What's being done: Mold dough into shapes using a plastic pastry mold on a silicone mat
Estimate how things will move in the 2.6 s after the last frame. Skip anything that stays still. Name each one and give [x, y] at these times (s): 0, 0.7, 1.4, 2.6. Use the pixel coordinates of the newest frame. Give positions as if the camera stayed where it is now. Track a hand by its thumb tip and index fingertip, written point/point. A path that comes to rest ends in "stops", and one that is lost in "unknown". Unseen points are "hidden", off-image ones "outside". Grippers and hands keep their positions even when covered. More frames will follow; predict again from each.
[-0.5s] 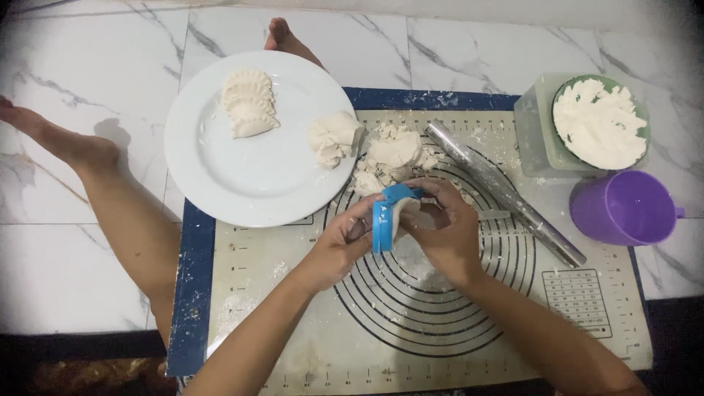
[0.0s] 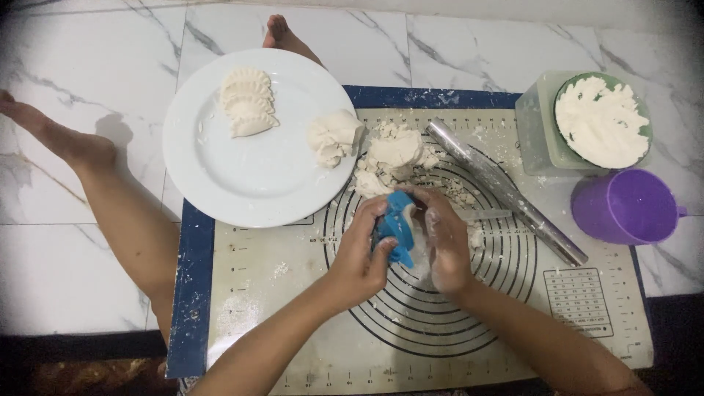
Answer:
blue plastic pastry mold with dough: [397, 227] [420, 240] [437, 250] [382, 229]
left hand: [394, 232]/[395, 206] [417, 251]/[411, 244] [432, 266]/[419, 252] [377, 219]/[395, 214]
right hand: [422, 221]/[399, 188] [487, 205]/[419, 212] [479, 192]/[435, 217] [395, 226]/[387, 209]

